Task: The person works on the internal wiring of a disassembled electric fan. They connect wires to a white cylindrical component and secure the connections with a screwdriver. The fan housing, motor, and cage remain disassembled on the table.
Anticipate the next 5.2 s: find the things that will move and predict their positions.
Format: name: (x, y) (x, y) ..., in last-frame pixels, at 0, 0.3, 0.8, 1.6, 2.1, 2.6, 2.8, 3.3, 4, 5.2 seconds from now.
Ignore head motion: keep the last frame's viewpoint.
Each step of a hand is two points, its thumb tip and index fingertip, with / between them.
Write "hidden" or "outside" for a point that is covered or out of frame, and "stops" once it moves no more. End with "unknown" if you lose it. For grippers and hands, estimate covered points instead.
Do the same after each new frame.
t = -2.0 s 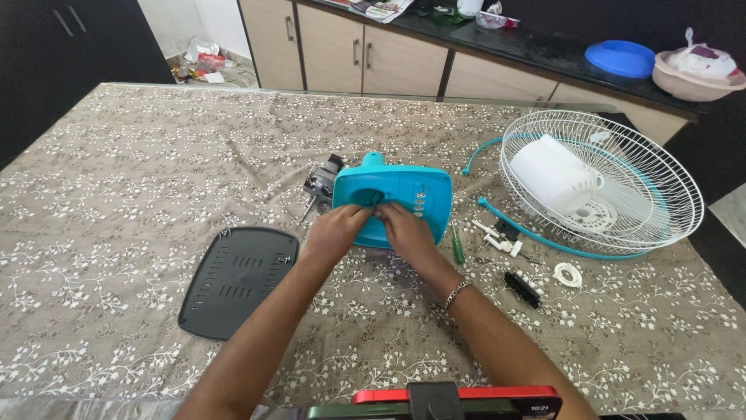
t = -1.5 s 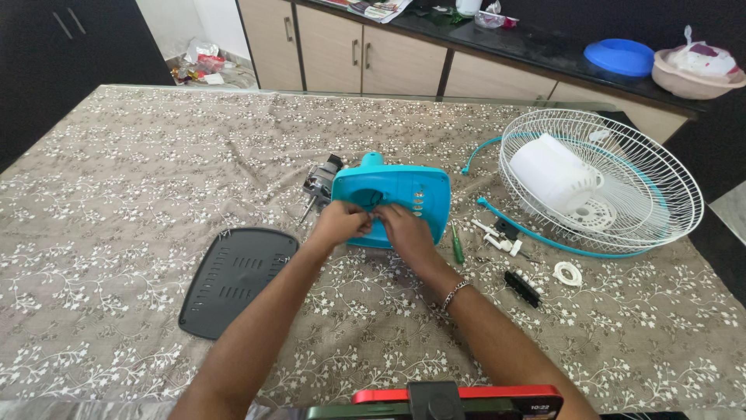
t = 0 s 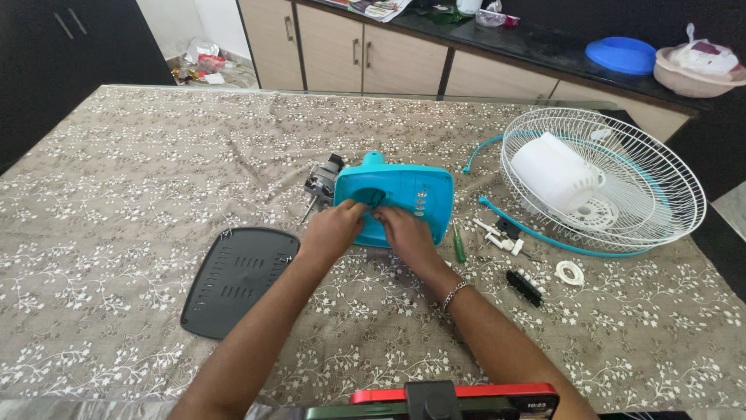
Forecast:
white cylindrical capacitor with leads: hidden hidden hidden (415, 253) (419, 251) (423, 262) (412, 258) (397, 252) stops
left hand: (358, 221)/(361, 211) (362, 221)/(367, 214) (369, 214)/(369, 214) (373, 218)/(364, 212) (381, 220)/(383, 212) (380, 212)/(383, 207) (384, 211)/(386, 203) (379, 212)/(381, 207) (380, 213)/(384, 204) (371, 210)/(375, 207)
right hand: (380, 219)/(376, 214) (379, 219)/(377, 213) (377, 216)/(376, 209) (402, 255)/(412, 246) (415, 242)/(416, 236) (417, 233)/(412, 225) (403, 223)/(399, 218) (393, 213)/(389, 208) (393, 214)/(389, 210) (383, 211)/(379, 202)

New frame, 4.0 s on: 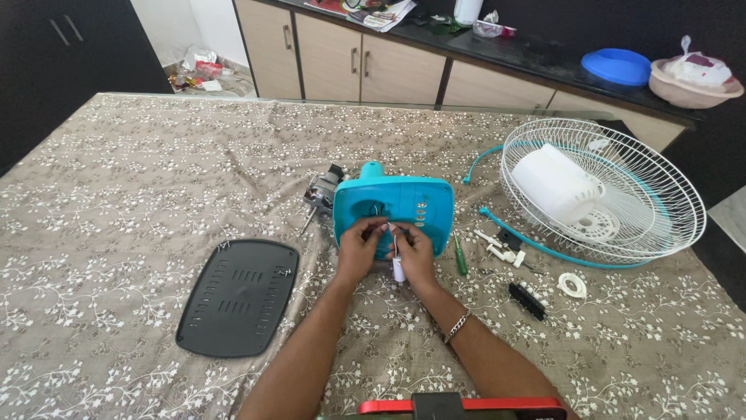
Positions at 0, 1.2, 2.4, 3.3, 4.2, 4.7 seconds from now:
left hand: (381, 229)/(385, 220) (372, 225)/(376, 223) (369, 232)/(378, 218) (374, 225)/(374, 223) (367, 222)/(372, 214) (368, 230)/(374, 224)

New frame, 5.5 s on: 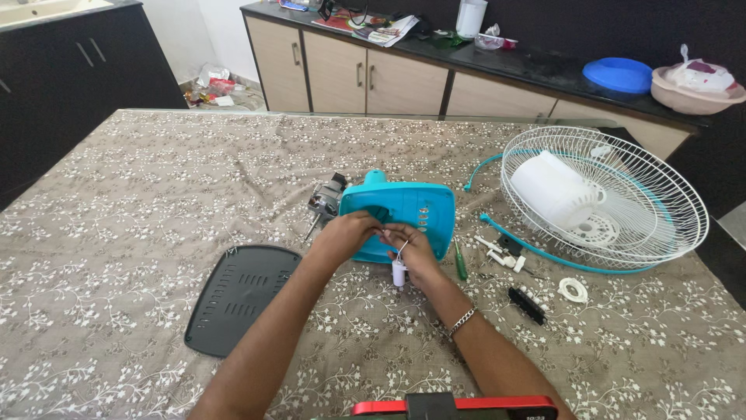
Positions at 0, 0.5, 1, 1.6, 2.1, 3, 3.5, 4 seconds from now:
left hand: (376, 231)/(379, 227) (377, 230)/(373, 228) (371, 234)/(375, 237) (372, 230)/(366, 235) (377, 232)/(366, 238) (376, 235)/(378, 227) stops

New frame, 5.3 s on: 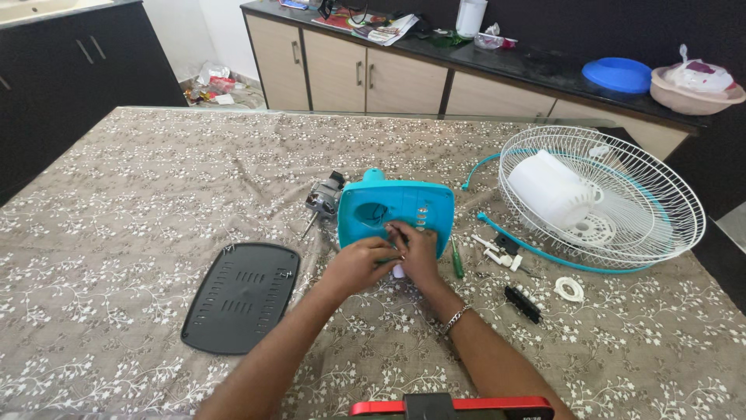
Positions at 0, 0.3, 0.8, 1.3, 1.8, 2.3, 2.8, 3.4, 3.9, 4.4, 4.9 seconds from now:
left hand: (392, 267)/(398, 256) (391, 266)/(395, 257) (388, 257)/(386, 245) (373, 235)/(381, 220) (367, 234)/(378, 225) (378, 230)/(376, 229) (366, 233)/(379, 225) (375, 234)/(372, 232) (372, 234)/(370, 229) stops

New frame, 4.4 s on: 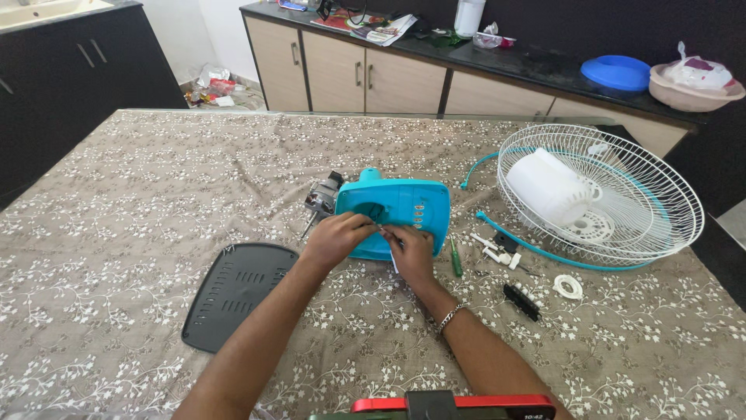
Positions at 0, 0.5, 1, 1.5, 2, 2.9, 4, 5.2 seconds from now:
left hand: (363, 236)/(374, 228) (366, 236)/(373, 229) (368, 232)/(375, 224) (378, 233)/(375, 227) (379, 231)/(377, 228) (341, 222)/(331, 216) (357, 235)/(356, 228) (366, 237)/(366, 229)
right hand: (382, 234)/(383, 229) (384, 234)/(383, 229) (383, 235)/(383, 229) (383, 236)/(382, 230) (382, 236)/(383, 231) (379, 257)/(378, 245) (380, 264)/(374, 254) (393, 242)/(387, 234)

